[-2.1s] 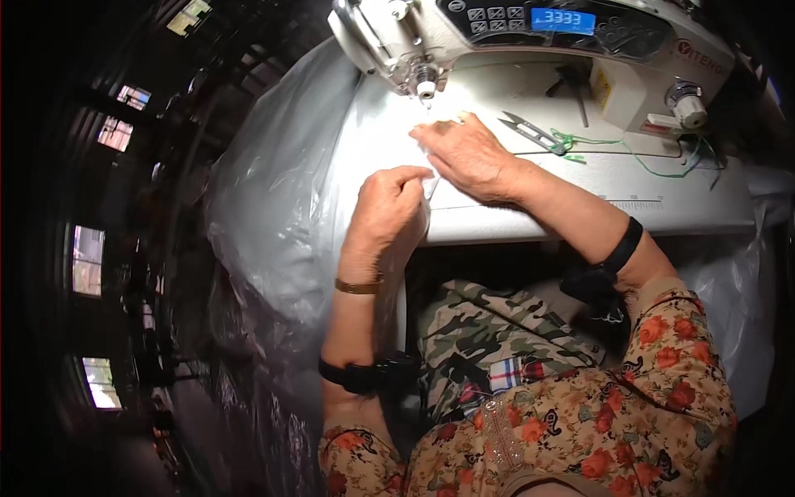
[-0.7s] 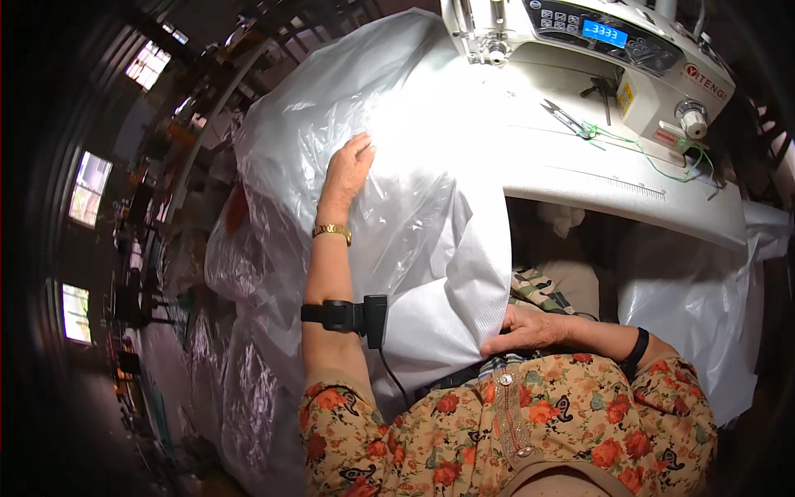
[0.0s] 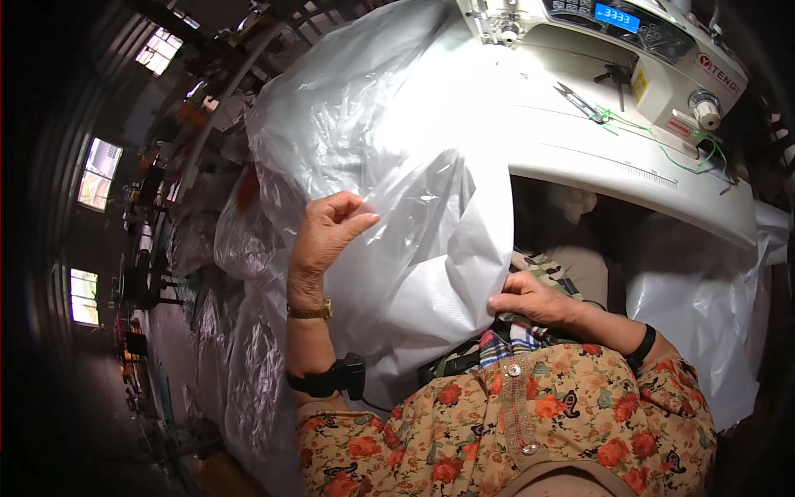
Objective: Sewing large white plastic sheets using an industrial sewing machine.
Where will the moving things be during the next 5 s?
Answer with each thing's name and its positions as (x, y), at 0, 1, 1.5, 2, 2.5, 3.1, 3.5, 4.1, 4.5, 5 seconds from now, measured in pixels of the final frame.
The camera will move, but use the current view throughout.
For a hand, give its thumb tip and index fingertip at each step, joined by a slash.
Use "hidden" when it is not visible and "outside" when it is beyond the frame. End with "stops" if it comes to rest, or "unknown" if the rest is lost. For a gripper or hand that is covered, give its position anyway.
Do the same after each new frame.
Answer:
white plastic sack with clear liner: (379, 199) (377, 192) (390, 201) (397, 222) (373, 223) (370, 175) (369, 196) (371, 168) (386, 142) (382, 121)
left hand: (371, 213)/(368, 211) (390, 229)/(383, 229) (465, 275)/(459, 281) (491, 305)/(493, 289) (446, 285)/(444, 288) (429, 303)/(438, 294) (451, 302)/(449, 293) (430, 309)/(435, 269) (467, 293)/(473, 274) (470, 230)/(472, 217)
right hand: (488, 305)/(480, 313) (451, 267)/(442, 255) (497, 283)/(497, 272) (494, 311)/(487, 305) (473, 305)/(466, 293) (409, 285)/(391, 271) (500, 144)/(491, 139) (477, 135)/(476, 125) (484, 125)/(482, 106) (478, 135)/(476, 85)

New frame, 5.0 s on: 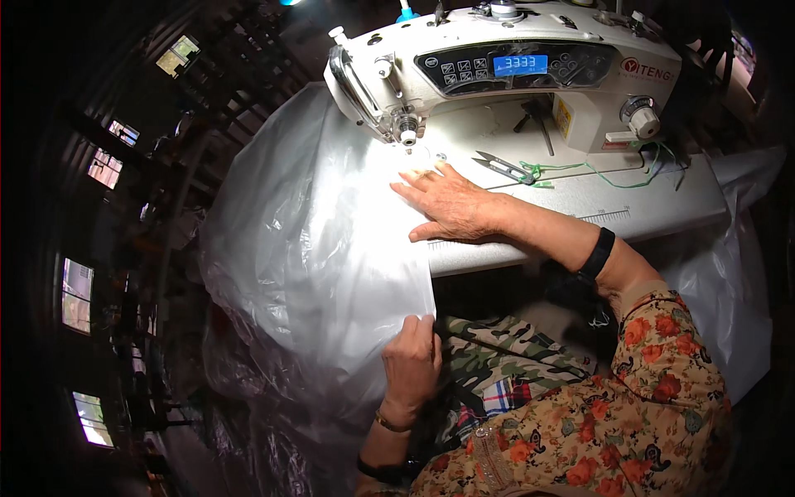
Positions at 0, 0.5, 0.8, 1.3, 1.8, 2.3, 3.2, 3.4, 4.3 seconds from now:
white plastic sack with clear liner: (317, 255) (300, 241) (299, 235) (298, 237) (292, 249) (290, 251) (290, 252) (290, 252) (306, 295)
metal thread snips with green cord: (504, 168) (504, 168) (504, 168) (504, 168) (499, 165) (491, 166) (411, 164) (405, 167) (500, 145)
left hand: (434, 334)/(432, 323) (417, 254)/(414, 250) (415, 212)/(410, 216) (404, 186)/(403, 186) (389, 168)/(386, 172) (365, 181)/(365, 173) unknown
right hand: (414, 236)/(397, 181) (409, 230)/(400, 188) (422, 200)/(414, 195) (429, 191)/(420, 180) (501, 183)/(509, 157) (500, 175)/(505, 171) (410, 176)/(423, 165) (405, 175)/(418, 169) (374, 194)/(372, 186)

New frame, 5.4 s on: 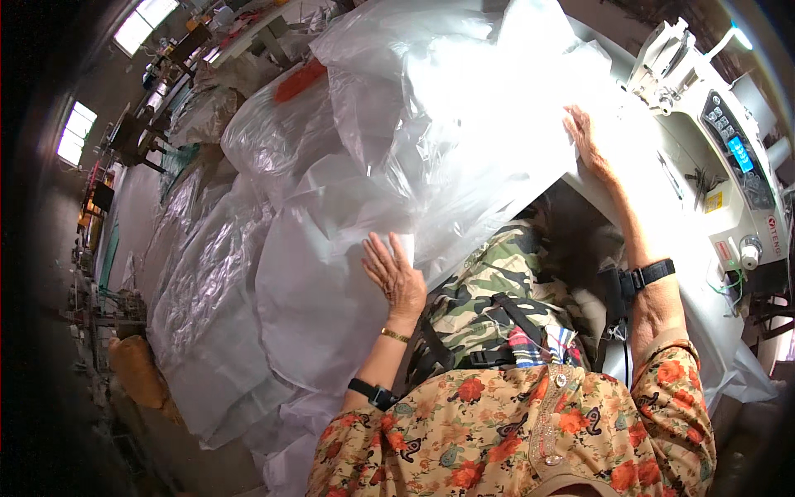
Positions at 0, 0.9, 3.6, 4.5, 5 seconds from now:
white plastic sack with clear liner: (435, 155) (441, 160) (250, 204) (217, 299) (408, 287)
left hand: (411, 268)/(390, 235) (282, 282)/(245, 216) unknown
right hand: (563, 118)/(563, 107) (529, 89)/(528, 85) (421, 200)/(437, 182) (493, 445)/(502, 389) (390, 144)/(411, 163)

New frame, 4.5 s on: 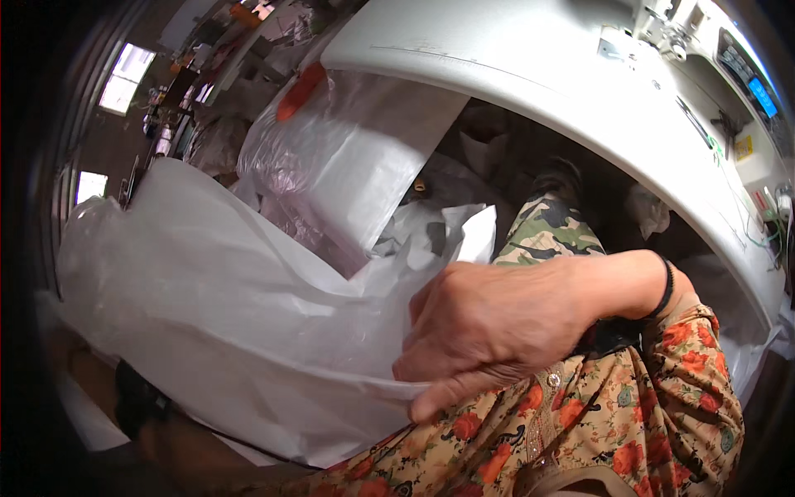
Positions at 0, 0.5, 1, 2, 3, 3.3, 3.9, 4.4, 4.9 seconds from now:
white plastic sack with clear liner: (255, 317) (385, 285) (349, 282) (424, 223) (533, 211) (545, 187) (534, 182) (520, 183) (520, 178)
right hand: (426, 421)/(460, 372) (350, 170)/(381, 176) (413, 205)/(428, 187) (659, 246)/(648, 239) (632, 242)/(620, 243) (630, 244)/(623, 251) (659, 323)/(651, 325) (667, 410)/(656, 412) (701, 482)/(700, 482)

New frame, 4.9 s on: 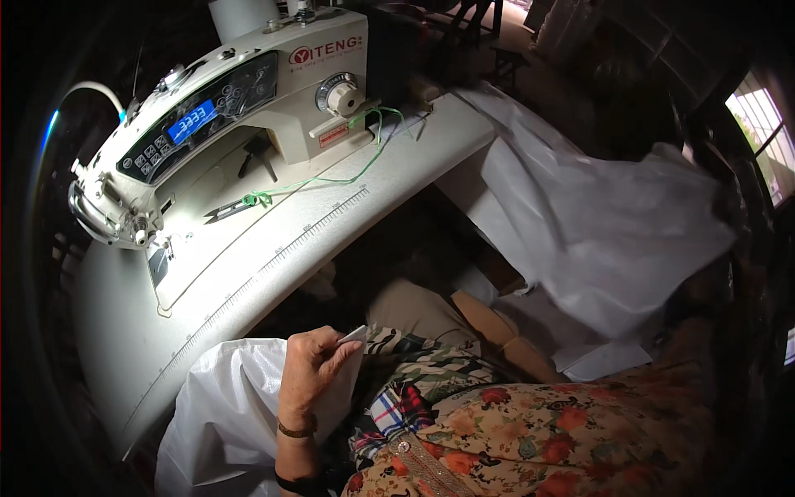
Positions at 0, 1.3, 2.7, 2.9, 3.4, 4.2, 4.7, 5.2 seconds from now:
white plastic sack with clear liner: (236, 416) (220, 463) outside stops
white woven plastic sheet: (609, 230) (430, 363) (167, 412) (164, 414) (212, 422) (221, 424) (185, 367) (215, 392)
left hand: (360, 344)/(335, 352) (316, 401)/(314, 396) unknown
right hand: (637, 220)/(637, 217) (424, 351)/(407, 328) (367, 376)/(317, 333) (352, 347)/(320, 324) (356, 300)/(325, 282) (346, 294)/(306, 290) (324, 330)/(296, 340) (333, 317)/(310, 308)

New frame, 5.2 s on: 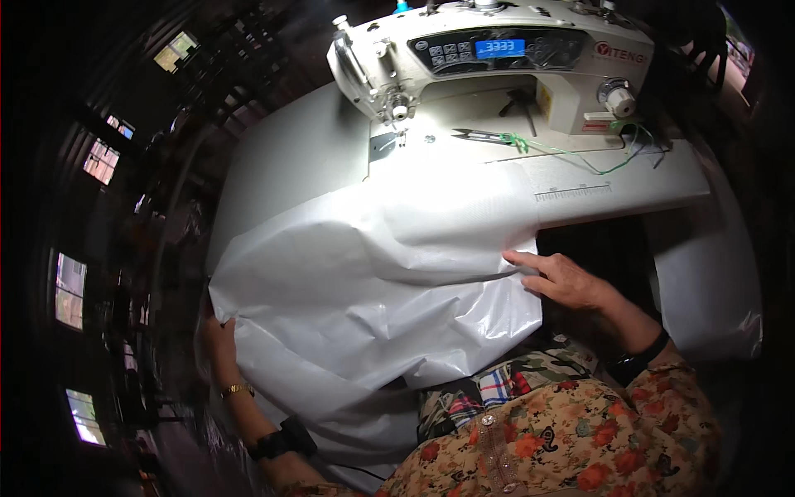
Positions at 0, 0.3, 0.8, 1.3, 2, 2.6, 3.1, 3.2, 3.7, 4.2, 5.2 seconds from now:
white plastic sack with clear liner: (354, 435) (354, 435) (310, 444) (296, 477) (423, 295) (436, 285) (438, 285) (433, 286) (431, 316) (431, 337) (427, 340)
white woven plastic sheet: (379, 280) (377, 288) (353, 293) (330, 304) (294, 295) (284, 305) (282, 315) (274, 313) (297, 287) (286, 319) (279, 329)
left hand: (233, 321)/(219, 324) (233, 320)/(221, 324) (197, 397)/(193, 398) (165, 477)/(165, 481) (420, 172)/(408, 186) (430, 193)/(426, 204) (430, 187)/(429, 194) (428, 190)/(429, 197) (450, 224)/(445, 218) (445, 254)/(436, 249) (444, 259)/(430, 257)
right hand: (526, 277)/(508, 258) (445, 282)/(430, 243) (413, 262)/(384, 215) (356, 268)/(335, 221) (409, 209)/(400, 199) (443, 189)/(441, 178) (447, 178)/(456, 171) (453, 185)/(460, 177) (456, 191)/(457, 196) (457, 256)/(446, 258) (462, 257)/(459, 254)

